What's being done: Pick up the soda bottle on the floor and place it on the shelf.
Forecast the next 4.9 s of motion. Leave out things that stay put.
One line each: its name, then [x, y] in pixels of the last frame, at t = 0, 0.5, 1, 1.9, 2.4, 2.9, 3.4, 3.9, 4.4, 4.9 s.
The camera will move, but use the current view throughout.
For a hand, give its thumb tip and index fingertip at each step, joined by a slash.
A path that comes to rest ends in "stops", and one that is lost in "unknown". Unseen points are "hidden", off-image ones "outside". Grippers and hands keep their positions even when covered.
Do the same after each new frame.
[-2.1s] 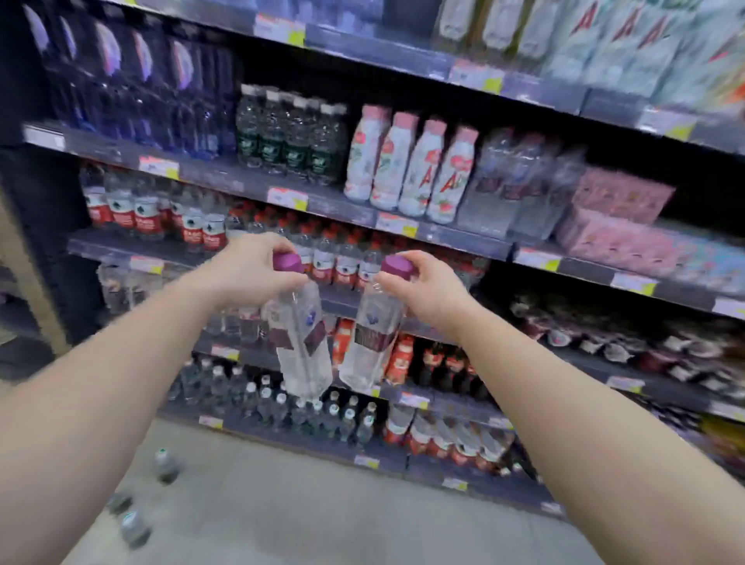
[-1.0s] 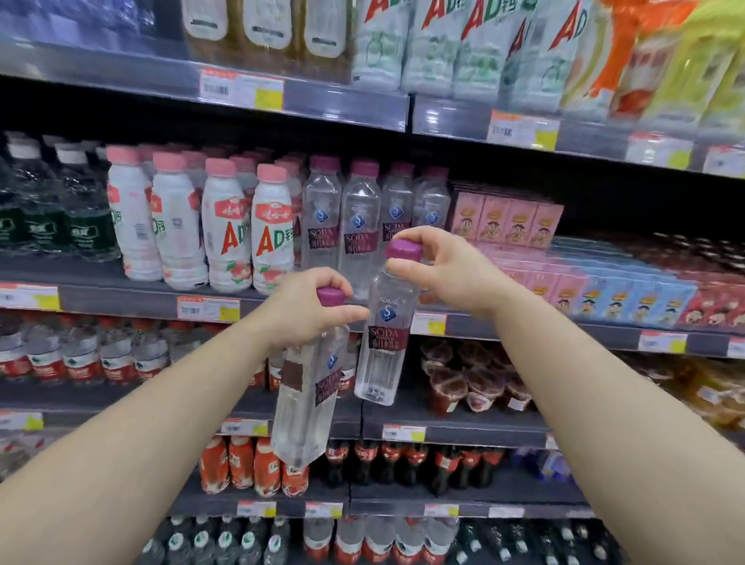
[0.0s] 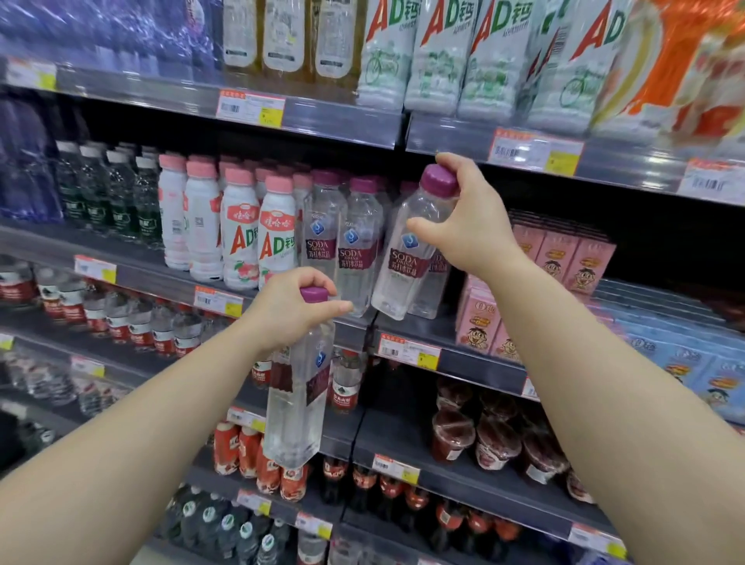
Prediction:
clear soda bottle with purple cap: [412, 245] [400, 257] stops
clear soda bottle with purple cap: [299, 380] [297, 376] [291, 380] [317, 357] [388, 314] [444, 262] [437, 265] [444, 268] stops
left hand: [353, 303]/[336, 295] [349, 303]/[333, 295] [342, 306]/[326, 299] [365, 289]/[350, 281] [395, 221]/[391, 212] [370, 279]/[367, 276] [376, 297]/[373, 291] [374, 306]/[371, 299] [379, 304]/[377, 298] [386, 304]/[383, 299]
right hand: [410, 219]/[436, 156] [400, 235]/[427, 176] [395, 239]/[427, 192] [389, 284]/[416, 253] [375, 322]/[400, 287] [438, 273]/[465, 240] [427, 272]/[463, 244] [443, 279]/[464, 242] [434, 254]/[478, 230] [443, 265]/[460, 244]

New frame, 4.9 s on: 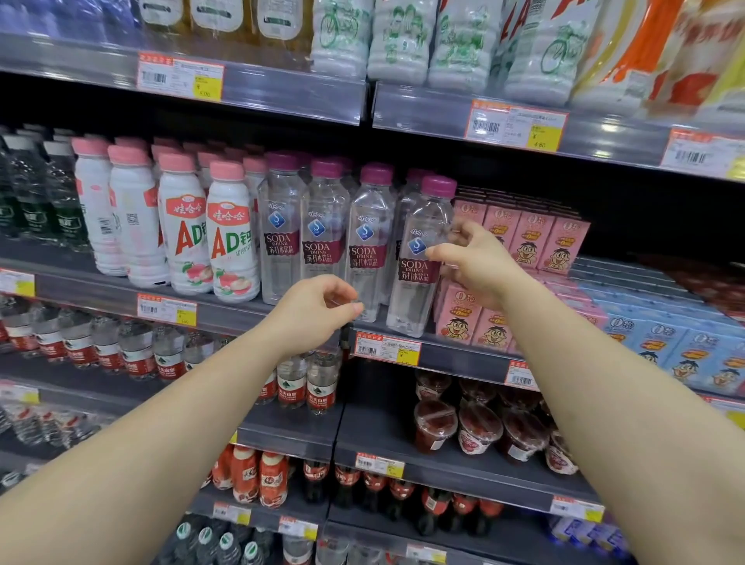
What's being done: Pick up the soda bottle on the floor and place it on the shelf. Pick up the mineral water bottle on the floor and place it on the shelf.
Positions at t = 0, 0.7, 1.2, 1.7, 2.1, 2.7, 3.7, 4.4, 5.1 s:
left hand: [361, 302]/[357, 296] [361, 302]/[357, 296] [358, 305]/[353, 298] [328, 301]/[315, 284] [174, 363]/[150, 333] outside outside outside outside
right hand: [420, 254]/[436, 230] [405, 253]/[428, 220] [403, 252]/[421, 220] [412, 252]/[425, 225] [209, 334]/[222, 298] outside outside outside outside

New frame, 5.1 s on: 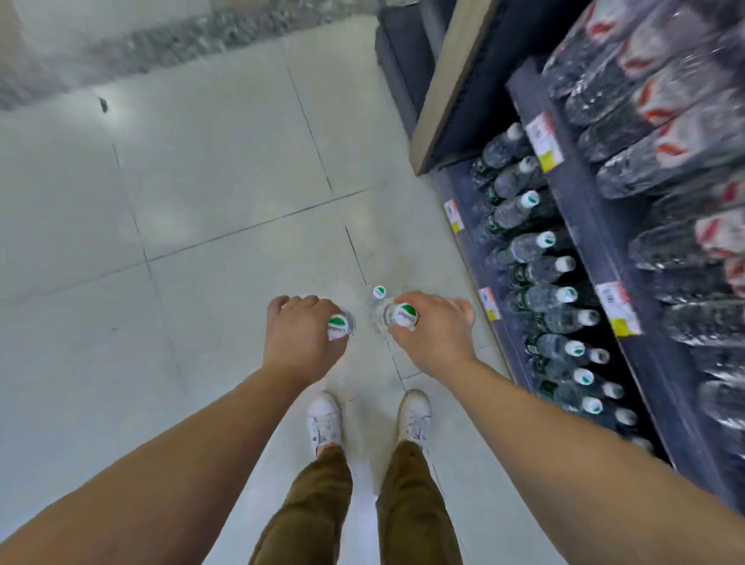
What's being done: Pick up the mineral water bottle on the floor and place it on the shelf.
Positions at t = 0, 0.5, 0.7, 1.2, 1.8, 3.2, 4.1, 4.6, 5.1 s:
green-label water bottle with white cap: [396, 316] outside hidden hidden hidden hidden hidden hidden hidden
green-label water bottle with white cap: [338, 325] outside hidden hidden hidden hidden hidden hidden hidden
right hand: [394, 317]/[393, 298] outside unknown

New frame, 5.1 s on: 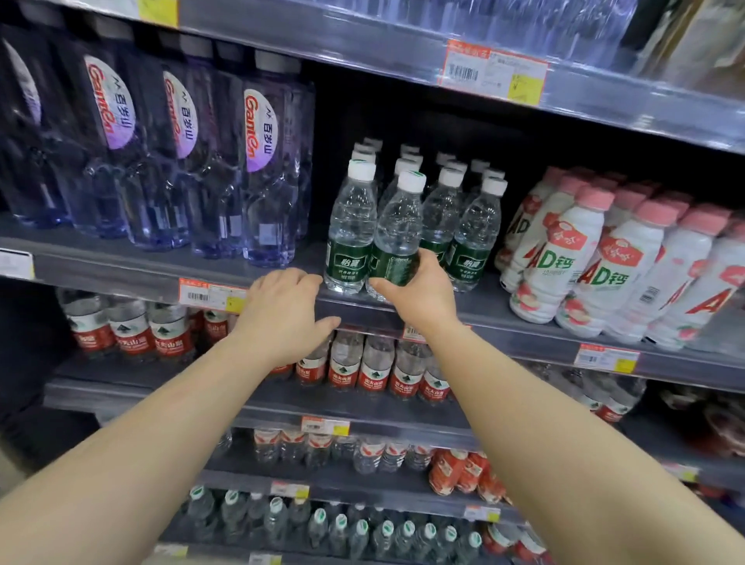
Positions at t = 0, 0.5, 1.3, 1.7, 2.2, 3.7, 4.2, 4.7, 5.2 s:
green-label water bottle with white cap: hidden hidden hidden outside outside outside outside [307, 436] [440, 324]
green-label water bottle with white cap: hidden hidden hidden outside outside outside outside [363, 430] [493, 265]
left hand: [341, 314]/[318, 272] [333, 321]/[305, 274] [328, 336]/[297, 288] [219, 446]/[177, 401] outside outside outside [345, 388]/[329, 367] [452, 260]/[446, 252]
right hand: [371, 274]/[412, 247] [370, 280]/[415, 254] [390, 287]/[422, 258] [258, 428]/[265, 371] outside/[97, 526] outside outside/[195, 542] [353, 390]/[366, 365] [507, 211]/[508, 187]

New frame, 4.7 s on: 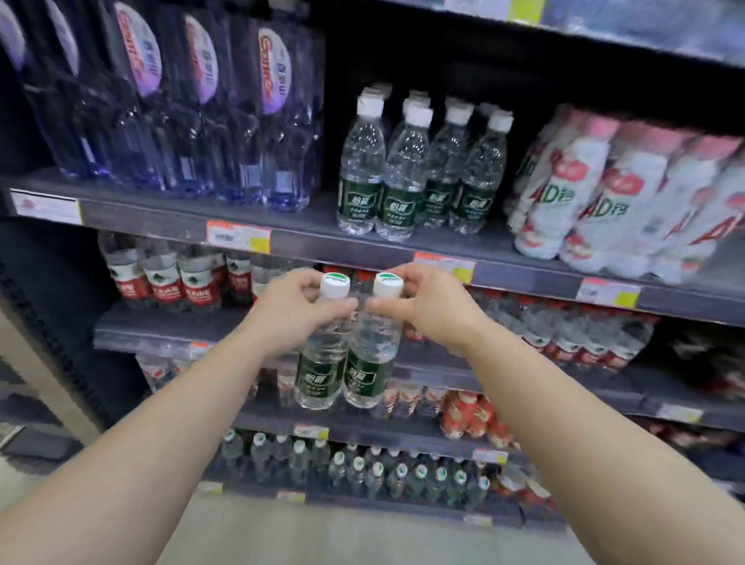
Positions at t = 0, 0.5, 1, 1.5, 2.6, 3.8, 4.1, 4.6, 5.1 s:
green-label water bottle with white cap: [324, 344] [439, 241] [395, 242] [395, 238] [505, 212] [489, 193] stops
green-label water bottle with white cap: [372, 343] [497, 194] [456, 183] [457, 183] [447, 185] stops
left hand: [356, 304]/[342, 289] [452, 183]/[447, 176] [409, 191]/[404, 182] [411, 190]/[406, 182] [528, 166]/[503, 148] [425, 233]/[420, 227] [408, 236]/[402, 228] [371, 223]/[366, 217] [376, 214]/[366, 209]
right hand: [363, 304]/[375, 287] [505, 136]/[508, 115] [463, 122]/[474, 103] [449, 175]/[497, 120] [476, 239]/[497, 198] [466, 231]/[495, 201] [462, 231]/[503, 196] [441, 220]/[518, 191] [439, 216]/[521, 194]

